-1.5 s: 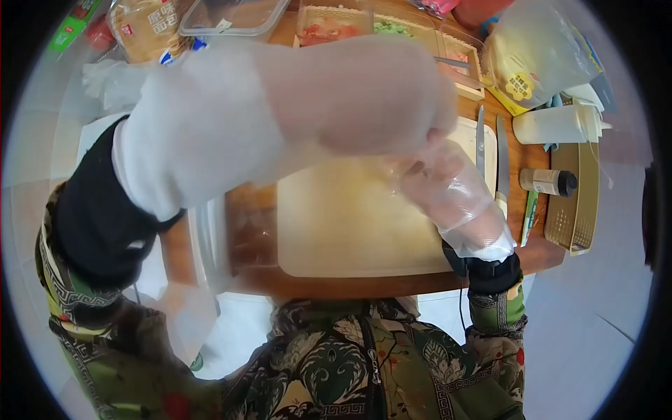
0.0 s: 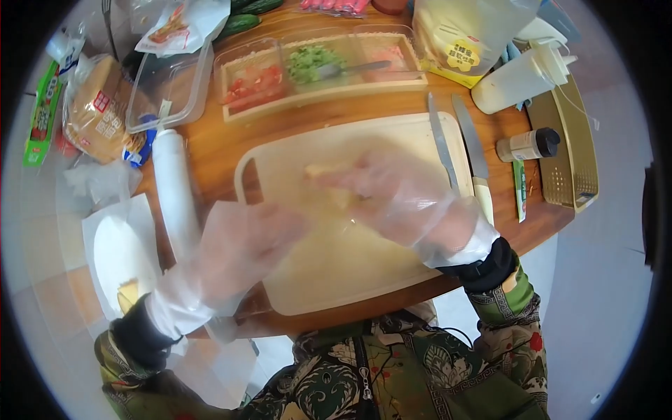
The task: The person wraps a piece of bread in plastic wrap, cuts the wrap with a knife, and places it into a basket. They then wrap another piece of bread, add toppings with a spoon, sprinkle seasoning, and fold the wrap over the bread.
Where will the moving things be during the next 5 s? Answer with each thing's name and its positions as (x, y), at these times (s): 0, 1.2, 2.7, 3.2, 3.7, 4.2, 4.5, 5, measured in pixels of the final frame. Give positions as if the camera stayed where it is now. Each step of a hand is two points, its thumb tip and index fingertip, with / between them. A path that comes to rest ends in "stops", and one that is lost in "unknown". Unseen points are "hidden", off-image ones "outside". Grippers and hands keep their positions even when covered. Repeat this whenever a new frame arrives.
triangular sandwich in clear plastic wrap: (334, 184) (329, 178) (334, 211) (340, 207) (339, 208) (341, 205) (332, 197) (336, 182)
left hand: (290, 240)/(296, 226) (304, 234)/(317, 218) (339, 197)/(333, 185) (329, 192)/(337, 180) (302, 184)/(323, 169) (303, 179)/(316, 171) (311, 183)/(321, 169) (299, 151)/(294, 119)
right hand: (346, 203)/(324, 182) (355, 199)/(338, 191) (393, 205)/(378, 116) (360, 201)/(438, 113) (433, 190)/(503, 110) (410, 197)/(428, 125) (337, 222)/(347, 137) (328, 194)/(336, 157)

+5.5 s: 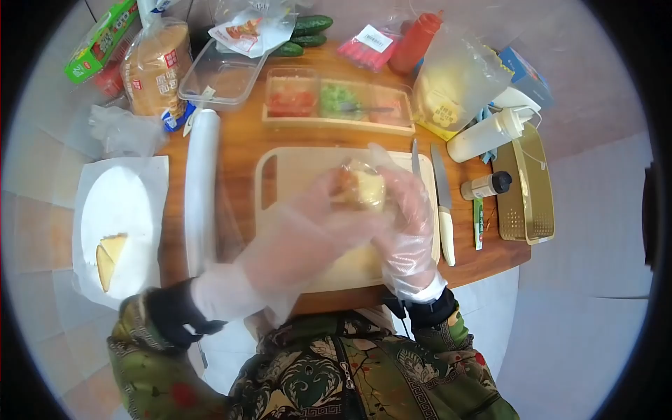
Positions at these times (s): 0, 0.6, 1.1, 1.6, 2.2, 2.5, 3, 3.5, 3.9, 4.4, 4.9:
triangular sandwich in clear plastic wrap: (361, 187) (379, 202) (386, 230) (383, 226) (385, 233) (382, 227) (388, 232) (390, 240) (394, 244) (395, 246) (397, 249)
left hand: (363, 231)/(361, 190) (382, 219)/(380, 179) (368, 238)/(373, 214) (366, 237)/(374, 212) (367, 242)/(368, 221) (374, 245)/(381, 224) (374, 249)/(393, 198) (373, 253)/(389, 210) (375, 256)/(397, 215) (375, 258)/(396, 218) (376, 259)/(405, 221)
right hand: (354, 219)/(377, 170) (420, 220)/(448, 181) (416, 228)/(419, 220) (423, 218)/(430, 177) (412, 221)/(417, 175) (423, 228)/(445, 172) (413, 224)/(443, 168) (412, 222)/(432, 166) (416, 226)/(430, 169) (411, 222)/(433, 169) (411, 233)/(431, 165)

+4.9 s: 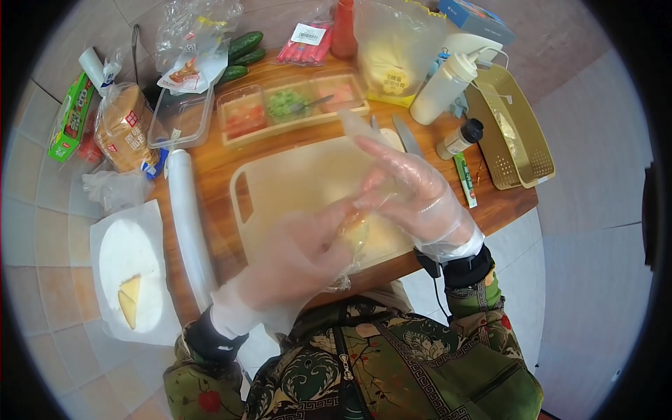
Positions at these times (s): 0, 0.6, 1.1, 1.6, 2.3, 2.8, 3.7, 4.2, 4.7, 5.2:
triangular sandwich in clear plastic wrap: (354, 228) (355, 231) (353, 227) (350, 230) (356, 233) (367, 237) (373, 233) (333, 180) (314, 165) (308, 166)
left hand: (337, 242)/(359, 198) (341, 247)/(359, 203) (343, 246)/(350, 206) (346, 245)/(354, 205) (349, 248)/(356, 218) (352, 248)/(368, 222) (353, 243)/(372, 211) (321, 196)/(315, 151) (305, 181)/(284, 139) (293, 171)/(307, 144)
right hand: (365, 209)/(358, 137) (366, 205)/(368, 131) (370, 210)/(363, 130) (369, 206)/(376, 120) (363, 204)/(363, 123) (375, 208)/(356, 140) (386, 201)/(371, 139) (383, 199)/(377, 150) (369, 211)/(362, 167) (384, 198)/(388, 159)

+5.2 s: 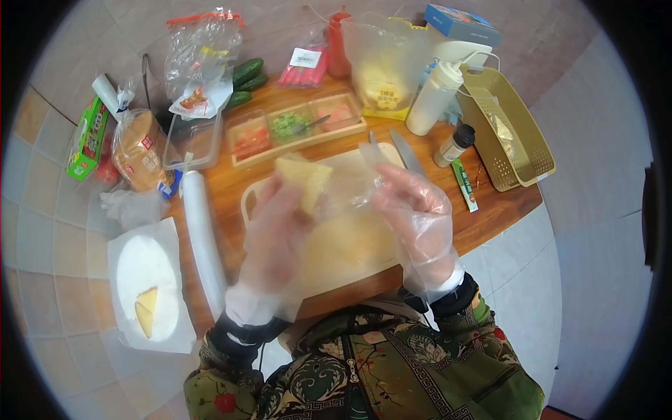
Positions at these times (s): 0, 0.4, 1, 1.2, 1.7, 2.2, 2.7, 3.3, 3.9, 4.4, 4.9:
triangular sandwich in clear plastic wrap: (304, 181) (307, 185) (311, 182) (310, 182) (317, 189) (319, 198) (302, 217) (301, 224) (309, 204) (307, 202) (300, 203)
left hand: (291, 186)/(304, 162) (294, 184)/(313, 159) (297, 186)/(311, 152) (299, 187)/(309, 151) (300, 193)/(323, 162) (277, 178)/(329, 167) (277, 188)/(312, 184) (261, 198)/(303, 194) (283, 199)/(312, 181) (306, 207)/(310, 178) (305, 208)/(308, 186)
right hand: (374, 205)/(376, 170) (370, 199)/(372, 156) (372, 190)/(368, 159) (366, 186)/(357, 173) (365, 186)/(359, 181) (362, 206)/(359, 191) (341, 249)/(342, 231) (344, 223)/(344, 218) (363, 197)/(357, 187) (360, 208)/(362, 193) (328, 224)/(330, 215)

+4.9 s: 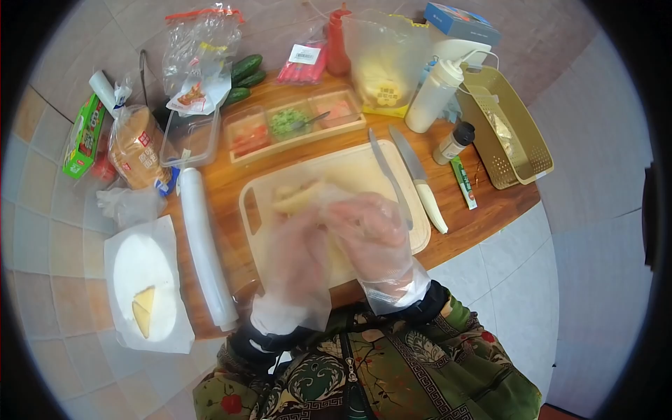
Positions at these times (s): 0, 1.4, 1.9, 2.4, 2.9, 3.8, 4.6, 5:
triangular sandwich in clear plastic wrap: (300, 199) (323, 197) (337, 195) (347, 194) (338, 204) (348, 218) (348, 228) (348, 227)
left hand: (305, 205)/(308, 183) (304, 200)/(320, 185) (310, 205)/(326, 190) (348, 214)/(336, 179) (327, 197)/(320, 183) (328, 222)/(327, 184) (314, 228)/(311, 206) (310, 229)/(307, 218)
right hand: (329, 221)/(331, 212) (349, 210)/(353, 181) (351, 209)/(357, 176) (359, 207)/(358, 178) (346, 222)/(350, 185) (373, 207)/(344, 188) (370, 206)/(335, 192) (368, 208)/(334, 194)

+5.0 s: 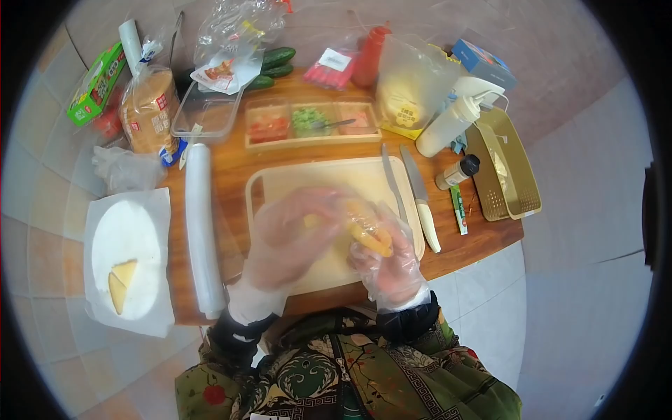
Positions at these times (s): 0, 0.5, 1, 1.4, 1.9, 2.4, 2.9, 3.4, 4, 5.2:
triangular sandwich in clear plastic wrap: (368, 229) (364, 227) (363, 232) (354, 217) (338, 210) (353, 227) (350, 211) (352, 213) (352, 203) (362, 212)
left hand: (333, 225)/(333, 214) (324, 201)/(342, 192) (335, 217)/(341, 194) (341, 227)/(336, 201) (340, 232)/(338, 208) (351, 243)/(344, 217) (348, 231)/(345, 207) (341, 226)/(340, 202) (342, 219)/(339, 188) (359, 229)/(357, 208)
right hand: (389, 215)/(355, 197) (388, 214)/(358, 203) (387, 215)/(352, 204) (376, 221)/(366, 189) (376, 225)/(398, 178) (361, 231)/(358, 218) (372, 240)/(389, 181) (366, 220)/(361, 196) (360, 229)/(371, 202) (383, 219)/(386, 198)

